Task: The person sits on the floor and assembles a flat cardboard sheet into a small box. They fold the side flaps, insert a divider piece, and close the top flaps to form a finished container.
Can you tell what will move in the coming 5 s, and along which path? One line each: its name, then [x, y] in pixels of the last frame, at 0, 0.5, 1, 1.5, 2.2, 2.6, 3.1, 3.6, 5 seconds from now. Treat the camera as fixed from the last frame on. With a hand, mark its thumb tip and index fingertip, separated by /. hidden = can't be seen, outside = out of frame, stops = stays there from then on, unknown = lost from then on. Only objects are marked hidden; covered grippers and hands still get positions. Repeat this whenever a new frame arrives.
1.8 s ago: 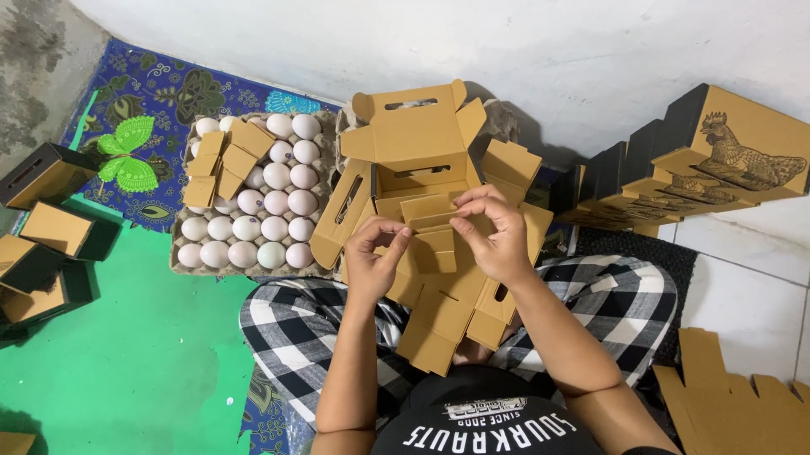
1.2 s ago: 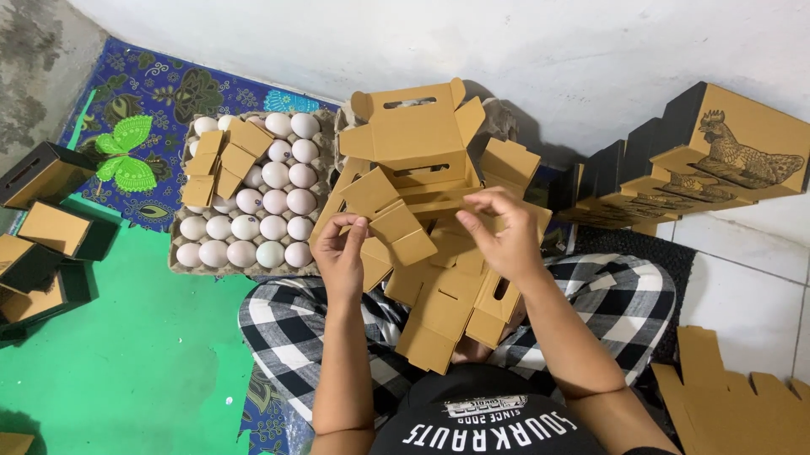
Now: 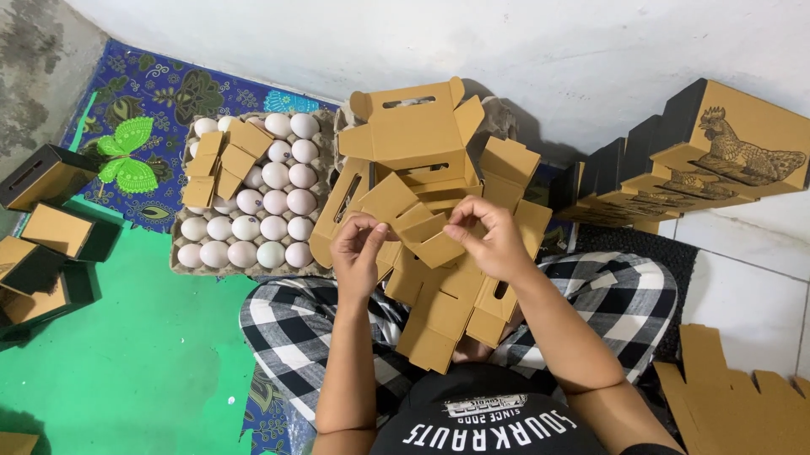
long slotted cardboard divider: [399, 210] [348, 205] [401, 210] [479, 114] [426, 182] stops
short slotted cardboard divider: [434, 240] [465, 233] [470, 230] [476, 227] stops
left hand: [385, 224]/[385, 227] [321, 217]/[323, 221] [379, 220]/[380, 222] [396, 223]/[356, 166] [407, 232]/[370, 163] [412, 234]/[372, 165] [401, 202]/[395, 188] [401, 200]/[399, 192] [400, 197]/[401, 190]
right hand: [445, 230]/[451, 229] [480, 225]/[481, 218] [448, 228]/[447, 222] [506, 155]/[508, 148] [469, 172]/[469, 174] [465, 179]/[467, 183] [463, 180]/[465, 185] [461, 179]/[463, 185] [456, 170]/[458, 174]

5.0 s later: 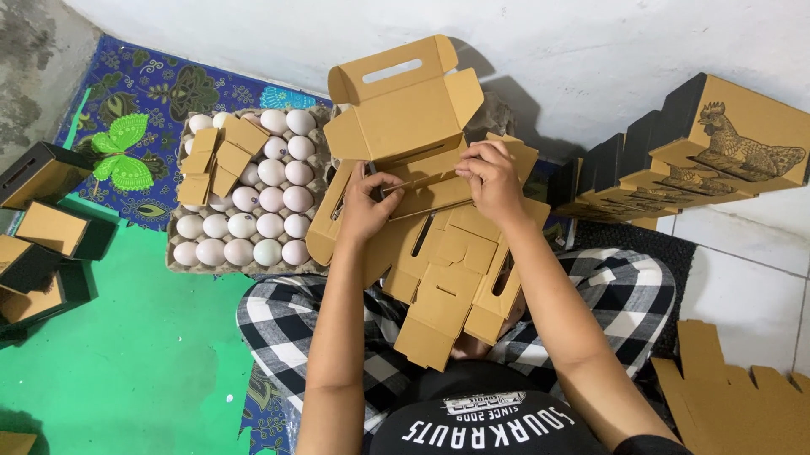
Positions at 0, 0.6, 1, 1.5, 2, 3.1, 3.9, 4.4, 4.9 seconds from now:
short slotted cardboard divider: [475, 224] [475, 224] [475, 224] [475, 224] [470, 220] [442, 160] stops
right hand: [455, 167]/[457, 171] [455, 168]/[456, 170] [483, 158]/[475, 148] [466, 243]/[471, 226] [464, 262]/[469, 228] [455, 173]/[450, 159] [447, 179]/[441, 169] stops

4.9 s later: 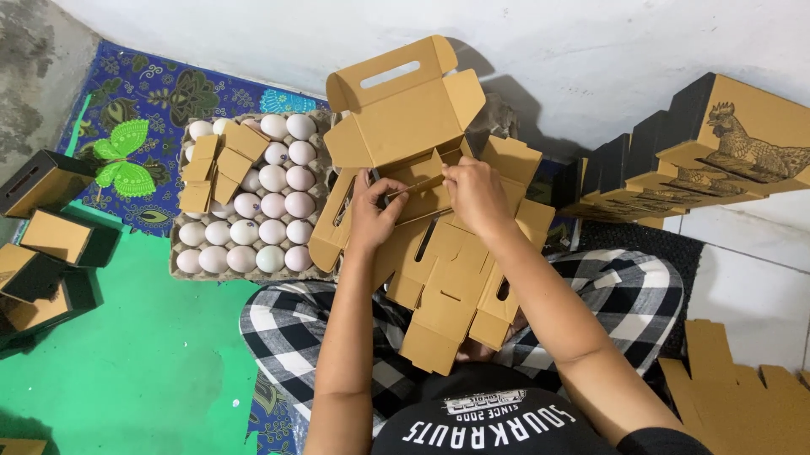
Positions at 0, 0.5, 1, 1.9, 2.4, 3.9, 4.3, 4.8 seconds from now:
short slotted cardboard divider: [458, 246] [458, 246] [458, 246] [453, 244] [441, 212] [410, 174] stops
right hand: [450, 183]/[443, 175] [448, 181]/[441, 173] [461, 259]/[471, 230] [462, 264]/[470, 227] [468, 222]/[464, 219] [423, 200]/[414, 181] stops

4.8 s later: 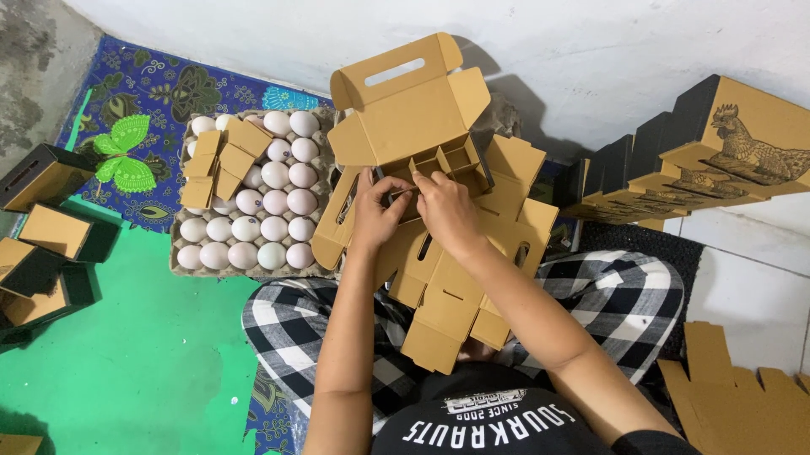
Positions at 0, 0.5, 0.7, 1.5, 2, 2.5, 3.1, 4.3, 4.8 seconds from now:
brown and black cardboard box with chicken print: [421, 153] [422, 152] [421, 153] [417, 150] [418, 146] [431, 161] [438, 171] stops
short slotted cardboard divider: [447, 164] [446, 165] [446, 165] [445, 168] [448, 169] [449, 171] [452, 179] stops
short slotted cardboard divider: [415, 171] [411, 170] [412, 170] [415, 179] [415, 177] [418, 181] [420, 188] stops
left hand: [409, 197]/[409, 190] [408, 196]/[409, 190] [408, 196]/[409, 190] [411, 192]/[405, 182] [414, 193]/[367, 178] [370, 171]/[360, 157] [387, 200]/[387, 182] [391, 195]/[384, 184] [396, 194]/[396, 183]
right hand: [425, 195]/[416, 176] [424, 192]/[412, 174] [423, 192]/[411, 175] [457, 151]/[469, 131] [480, 95]/[477, 98] [485, 140]/[493, 151] [479, 155]/[484, 170] [485, 163]/[482, 172] [482, 162]/[488, 186]

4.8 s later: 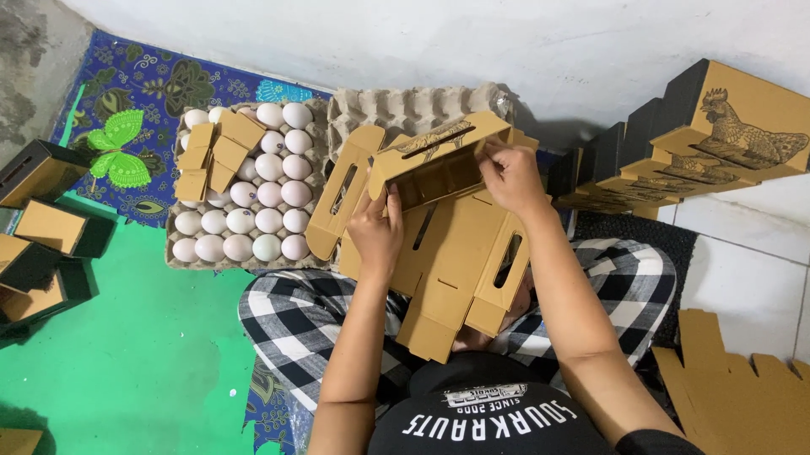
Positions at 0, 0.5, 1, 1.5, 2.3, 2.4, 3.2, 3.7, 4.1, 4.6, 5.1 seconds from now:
left hand: [391, 187]/[390, 175] [407, 202]/[361, 162] [406, 220]/[364, 136] [403, 234]/[377, 156] [415, 217]/[376, 154] [414, 218]/[376, 160] [422, 216]/[395, 172] [425, 210]/[389, 161] stops
right hand: [475, 153]/[482, 177] [476, 173]/[480, 129] [455, 197]/[464, 110] [479, 219]/[472, 135] [458, 203]/[467, 140] [461, 203]/[468, 146] [459, 191]/[471, 148] [496, 157]/[490, 143] [492, 139]/[491, 139] [490, 142]/[490, 143] [405, 148]/[370, 124]

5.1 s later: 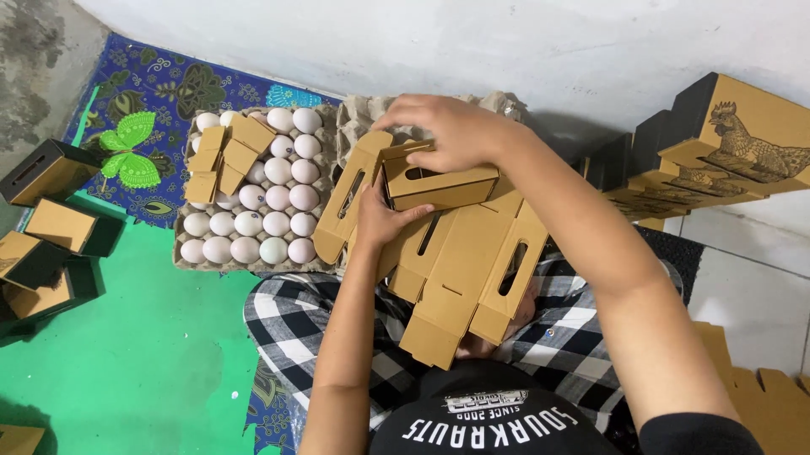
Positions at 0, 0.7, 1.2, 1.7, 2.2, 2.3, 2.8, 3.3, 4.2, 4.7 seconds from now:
brown and black cardboard box with chicken print: [439, 174] [433, 173] [436, 168] [430, 160] [430, 172] [429, 171] [429, 172] stops
left hand: [428, 212]/[396, 165] [428, 210]/[391, 155] [427, 204]/[398, 166] [406, 194]/[362, 128] [401, 197]/[371, 141] [402, 198]/[372, 142] [397, 197]/[370, 144] [399, 194]/[371, 146] [399, 193]/[378, 152] [398, 186]/[374, 141]
right hand: [415, 152]/[381, 128] [399, 148]/[378, 168] [471, 146]/[456, 58] [466, 182]/[489, 104] [459, 194]/[475, 123] [460, 195]/[474, 124] [460, 192]/[472, 129] [458, 193]/[472, 139] [455, 192]/[466, 141] [456, 182]/[471, 128]

